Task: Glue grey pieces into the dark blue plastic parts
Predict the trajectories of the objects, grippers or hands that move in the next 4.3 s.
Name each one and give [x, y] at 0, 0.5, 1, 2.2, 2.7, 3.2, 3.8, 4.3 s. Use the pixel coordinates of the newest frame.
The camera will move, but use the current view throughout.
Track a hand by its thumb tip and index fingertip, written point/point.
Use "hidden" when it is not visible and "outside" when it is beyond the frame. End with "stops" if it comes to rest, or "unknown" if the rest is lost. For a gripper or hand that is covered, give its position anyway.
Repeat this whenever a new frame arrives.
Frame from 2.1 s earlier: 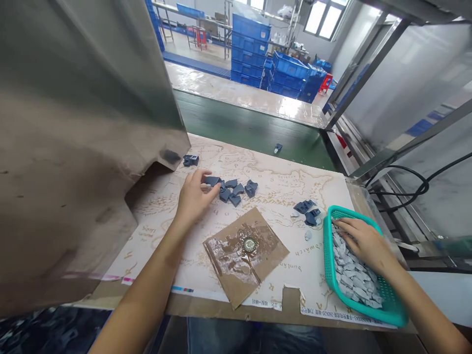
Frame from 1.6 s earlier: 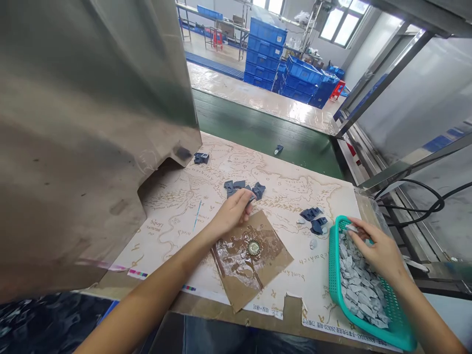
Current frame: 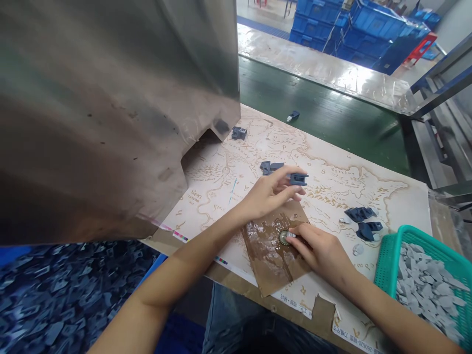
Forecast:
dark blue plastic part: [297, 179] [303, 188] [321, 211] [311, 201] [352, 128] stops
small grey piece: [291, 236] [332, 218] [351, 211] [328, 199] [359, 134] stops
dark blue plastic part: hidden hidden hidden hidden [263, 160] [269, 176] [263, 177] [276, 178]
left hand: [301, 189]/[306, 177] [299, 196]/[309, 182] [315, 218]/[322, 217] [305, 208]/[309, 194] [275, 173]/[271, 159] [275, 186]/[276, 170] [267, 148]/[271, 171] [280, 186]/[285, 177]
right hand: [291, 236]/[291, 244] [323, 213]/[322, 226] [333, 211]/[324, 209] [319, 198]/[317, 201] [366, 144]/[368, 144] unknown

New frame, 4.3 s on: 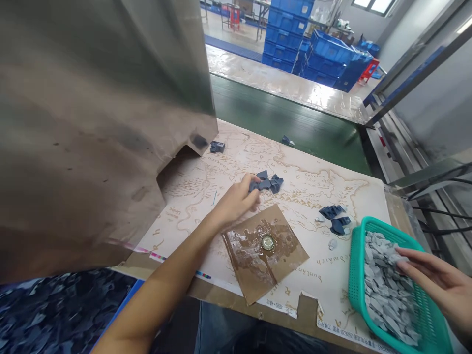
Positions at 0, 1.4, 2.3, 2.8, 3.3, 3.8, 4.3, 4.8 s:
dark blue plastic part: [254, 186] [262, 194] [262, 202] [261, 201] [265, 191] [274, 198] stops
small grey piece: [400, 257] [275, 220] [268, 236] [257, 236] [282, 201] [293, 193] [287, 196] [284, 199]
left hand: [258, 193]/[262, 184] [266, 197]/[270, 193] [264, 206]/[267, 204] [265, 203]/[271, 201] [269, 195]/[274, 190] [278, 203]/[282, 200] stops
right hand: [394, 264]/[393, 253] [287, 215]/[282, 212] [273, 237]/[270, 243] [271, 235]/[268, 246] [286, 197]/[286, 203] [291, 199]/[292, 195] [290, 201]/[287, 199] [289, 204]/[284, 203]

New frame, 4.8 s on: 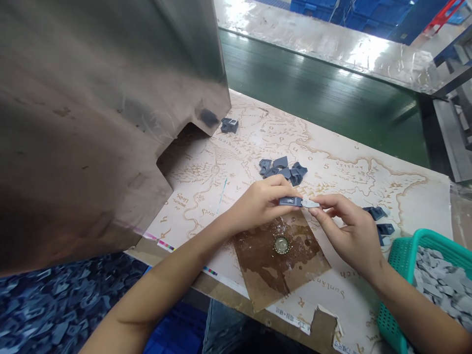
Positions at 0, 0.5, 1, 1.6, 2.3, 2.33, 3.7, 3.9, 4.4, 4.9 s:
dark blue plastic part: [291, 202] [289, 200] [275, 170] [235, 90] stops
small grey piece: [310, 204] [305, 206] [329, 171] [356, 133] stops
dark blue plastic part: hidden hidden [265, 173] [267, 175] [274, 176] [273, 176] [277, 175] [277, 170] [280, 173] [278, 179]
small grey piece: hidden hidden hidden hidden [455, 283] [452, 282] [339, 213] [332, 212] [287, 232] [277, 244]
left hand: [297, 205]/[302, 201] [296, 207]/[301, 192] [267, 179]/[276, 164] [267, 165]/[269, 172] [285, 185]/[279, 169] [284, 185]/[280, 170] [284, 177]/[287, 166] [282, 178]/[281, 161] [283, 182]/[282, 165] [284, 186]/[286, 175]

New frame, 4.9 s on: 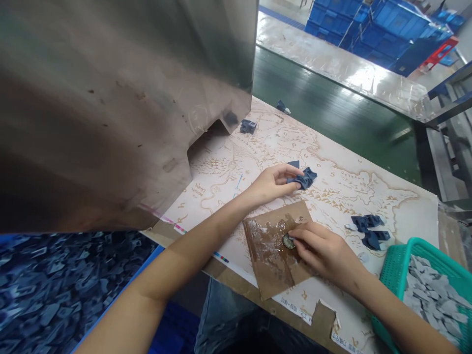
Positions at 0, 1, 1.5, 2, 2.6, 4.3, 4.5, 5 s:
dark blue plastic part: [294, 180] [304, 191] [311, 195] [311, 198] [310, 198] [409, 148] stops
small grey piece: [290, 238] [341, 201] [338, 202] [337, 205] [331, 208] [402, 153] stops
left hand: [300, 186]/[301, 177] [306, 198]/[310, 185] [311, 203]/[306, 192] [314, 205]/[313, 195] [311, 206]/[312, 197] [288, 183]/[294, 180] [294, 177]/[295, 181] [291, 179]/[290, 177]
right hand: [299, 239]/[289, 239] [339, 202]/[339, 194] [335, 205]/[334, 197] [336, 207]/[333, 200] [331, 210]/[326, 204] [443, 254]/[442, 261] [415, 278]/[403, 266] [410, 285]/[412, 288]

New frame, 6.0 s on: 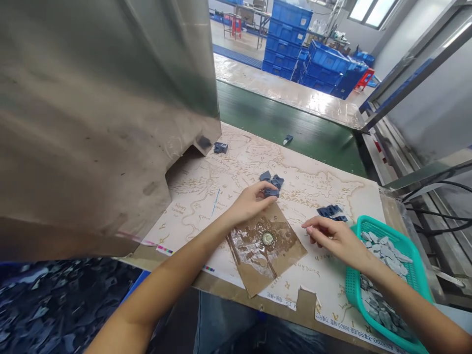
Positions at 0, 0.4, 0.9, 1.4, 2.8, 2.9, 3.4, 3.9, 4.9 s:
dark blue plastic part: [271, 193] [270, 190] [271, 192] [272, 191] [274, 197] [276, 200] [278, 203] [278, 207] [328, 146]
small grey piece: [306, 229] [289, 219] [293, 213] [273, 225] [293, 203] [294, 199] [291, 201] [289, 203] [329, 152]
left hand: [276, 198]/[277, 192] [274, 196]/[276, 192] [275, 199]/[276, 194] [277, 197]/[274, 192] [278, 203]/[275, 199] [279, 206]/[277, 203] [281, 208]/[279, 207] [283, 212]/[280, 213] [265, 193]/[271, 183]
right hand: [304, 230]/[302, 234] [287, 227]/[283, 222] [290, 222]/[293, 218] [274, 228]/[268, 229] [289, 206]/[289, 208] [294, 202]/[293, 204] [290, 204]/[292, 206] [287, 207]/[290, 211] [324, 151]/[334, 156]

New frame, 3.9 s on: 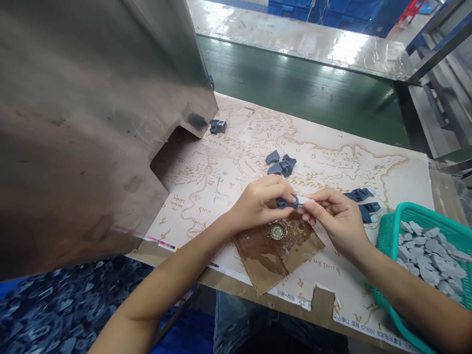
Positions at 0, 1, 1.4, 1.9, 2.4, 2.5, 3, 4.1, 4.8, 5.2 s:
dark blue plastic part: [286, 204] [365, 106] [349, 110] stops
small grey piece: [302, 201] [366, 115] [351, 117] stops
dark blue plastic part: hidden [276, 168] [271, 169] [270, 172] [264, 171] [264, 173] [269, 169] [275, 179] [276, 184] [280, 187]
small grey piece: hidden hidden hidden [410, 233] [411, 237] [412, 238] [427, 235] [306, 218] [286, 229] [275, 230]
left hand: [295, 207]/[291, 208] [274, 180]/[281, 166] [269, 175]/[276, 163] [271, 176]/[278, 170] [264, 176]/[272, 171] [264, 177]/[272, 171] [271, 175]/[273, 169] [281, 183]/[283, 177] [283, 189]/[285, 180] [286, 195]/[288, 185]
right hand: [300, 202]/[305, 205] [355, 117]/[369, 123] [436, 212]/[435, 219] [408, 236]/[401, 231] [415, 241]/[403, 234] [420, 243]/[402, 234] [423, 237]/[422, 235] [306, 217]/[302, 213] [292, 230]/[280, 227] [295, 234]/[278, 230]

